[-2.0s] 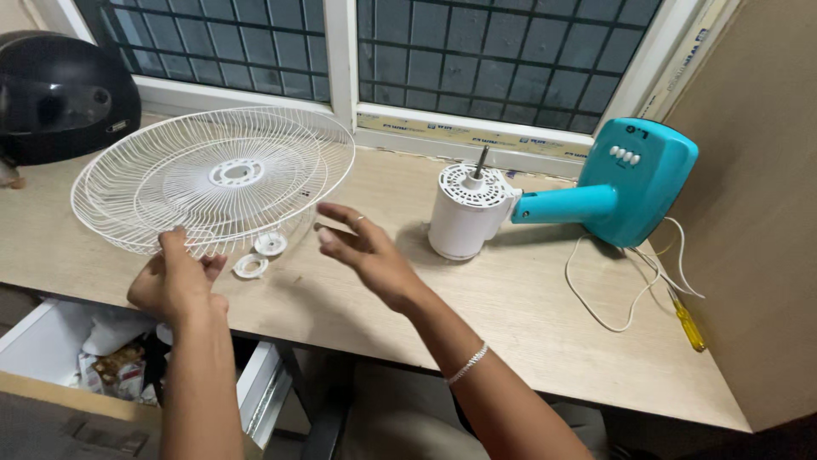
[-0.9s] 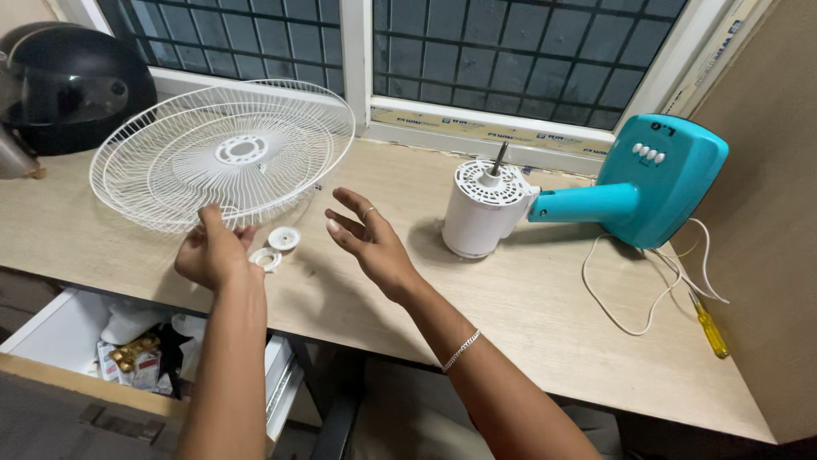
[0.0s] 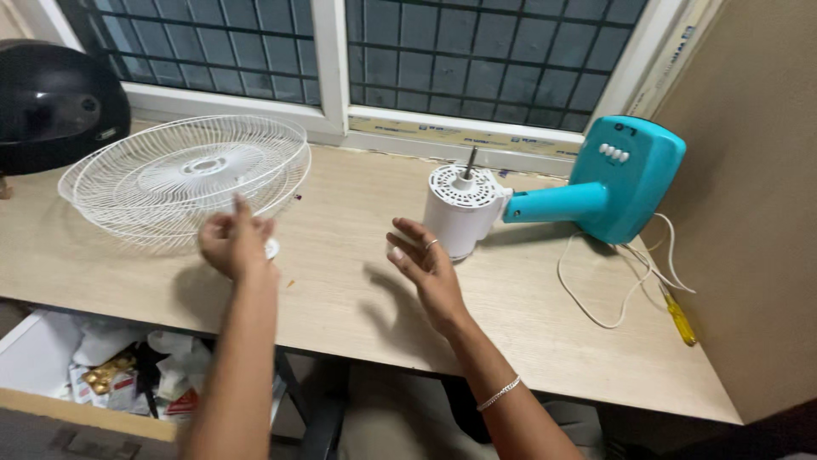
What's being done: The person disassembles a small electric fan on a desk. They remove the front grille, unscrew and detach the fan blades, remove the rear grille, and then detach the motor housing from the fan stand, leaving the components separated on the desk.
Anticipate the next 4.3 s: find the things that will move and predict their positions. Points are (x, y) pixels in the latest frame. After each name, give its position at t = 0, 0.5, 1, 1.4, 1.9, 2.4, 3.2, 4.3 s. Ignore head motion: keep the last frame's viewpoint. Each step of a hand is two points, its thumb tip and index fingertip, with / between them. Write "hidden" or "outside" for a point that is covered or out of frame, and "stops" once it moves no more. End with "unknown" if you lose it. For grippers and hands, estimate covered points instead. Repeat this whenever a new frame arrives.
teal fan stand with white motor housing: (551, 202) (551, 202) (563, 196) (563, 196) (563, 198) (563, 198) (558, 205) (533, 210)
small white wing knob: hidden hidden hidden hidden hidden hidden (515, 191) (485, 203)
left hand: (243, 198)/(234, 217) (475, 242)/(417, 181) (478, 244)/(428, 185) (479, 244)/(434, 182) (479, 250)/(438, 186) (477, 249)/(440, 187) (452, 243)/(436, 188) (399, 238)/(400, 193)
right hand: (395, 253)/(400, 223) (539, 203)/(554, 194) (536, 200)/(545, 184) (539, 205)/(542, 190) (567, 203)/(536, 215) (556, 199)/(529, 211) (551, 201)/(528, 202) (520, 210)/(498, 210)

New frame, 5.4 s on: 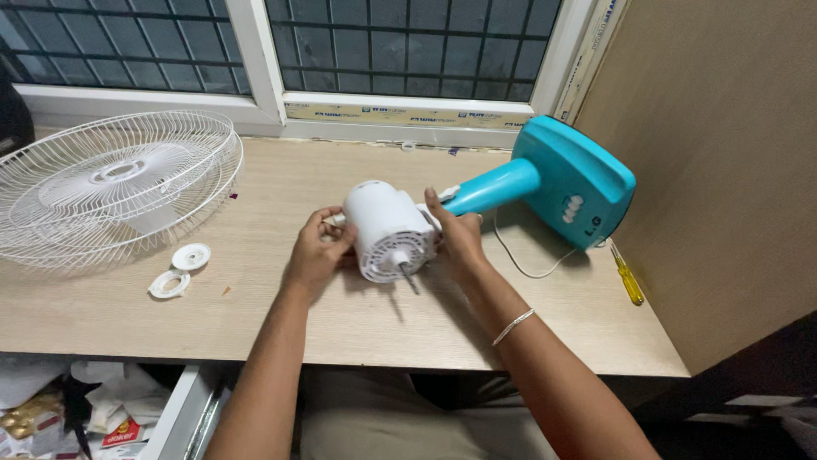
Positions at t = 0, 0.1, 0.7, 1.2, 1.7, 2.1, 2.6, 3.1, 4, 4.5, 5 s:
teal fan stand with white motor housing: (485, 190) (491, 184) (450, 126) (343, 156) (327, 164) (327, 174) (332, 176) (345, 195) (386, 210) stops
small white wing knob: (448, 192) (460, 193) (434, 159) (371, 181) (357, 188) (352, 197) (361, 201) (378, 212) (432, 228) stops
left hand: (357, 228)/(346, 212) (369, 236)/(354, 225) (420, 276)/(374, 270) (437, 281)/(376, 197) (378, 229)/(315, 179) (312, 194)/(337, 152) (328, 196)/(347, 157) (356, 218)/(355, 174) (402, 231)/(407, 185) (409, 233)/(406, 196) (397, 231)/(394, 234)
right hand: (427, 196)/(433, 211) (429, 196)/(434, 208) (423, 190)/(444, 150) (387, 192)/(403, 165) (377, 197)/(384, 166) (362, 207)/(371, 151) (439, 255)/(499, 225) (441, 245)/(490, 202) (490, 230)/(528, 173) (498, 226)/(517, 225) (453, 258)/(459, 255)

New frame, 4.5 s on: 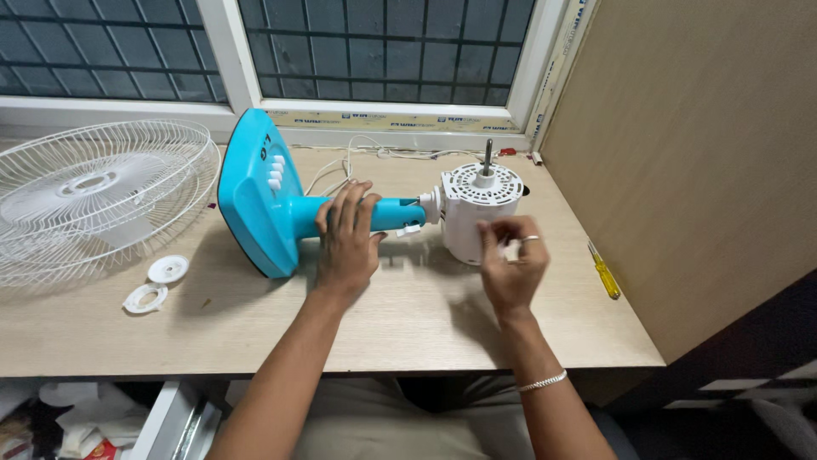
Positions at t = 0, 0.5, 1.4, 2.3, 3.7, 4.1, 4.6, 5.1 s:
left hand: (385, 235)/(379, 199) (372, 234)/(369, 238) (361, 229)/(373, 197) (371, 235)/(381, 192) (353, 218)/(366, 235) (351, 203)/(387, 206) (355, 201)/(392, 207) (354, 201)/(395, 208)
right hand: (473, 225)/(491, 223) (430, 259)/(436, 256) (395, 228)/(406, 245) (407, 236)/(419, 232) (406, 230)/(419, 223) (409, 232)/(418, 226) (407, 235)/(415, 221) (406, 245)/(402, 231)

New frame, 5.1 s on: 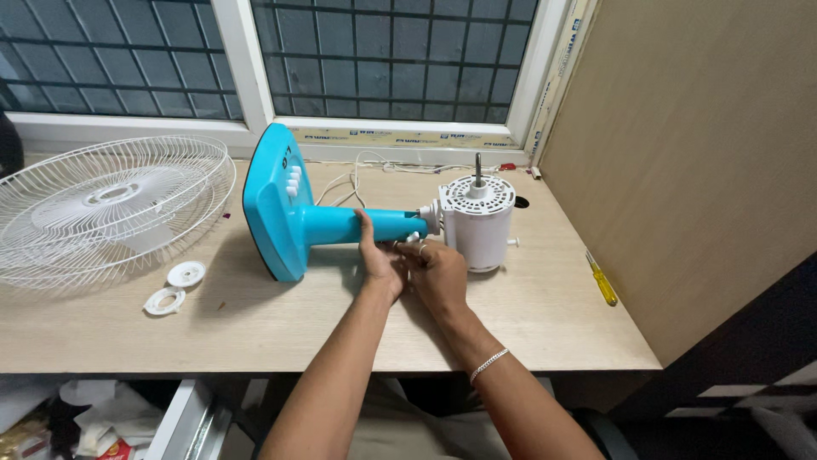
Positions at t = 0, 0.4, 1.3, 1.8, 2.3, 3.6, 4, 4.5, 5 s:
left hand: (357, 215)/(396, 221) (356, 213)/(394, 216) (362, 210)/(393, 215) (363, 213)/(392, 215) (373, 215)/(392, 215) stops
right hand: (406, 256)/(402, 243) (403, 251)/(413, 235) (398, 249)/(418, 246) (430, 227)/(469, 224) (437, 238)/(520, 211) (413, 249)/(427, 244) (403, 247)/(418, 239) (406, 255)/(406, 230) (403, 261)/(400, 234)

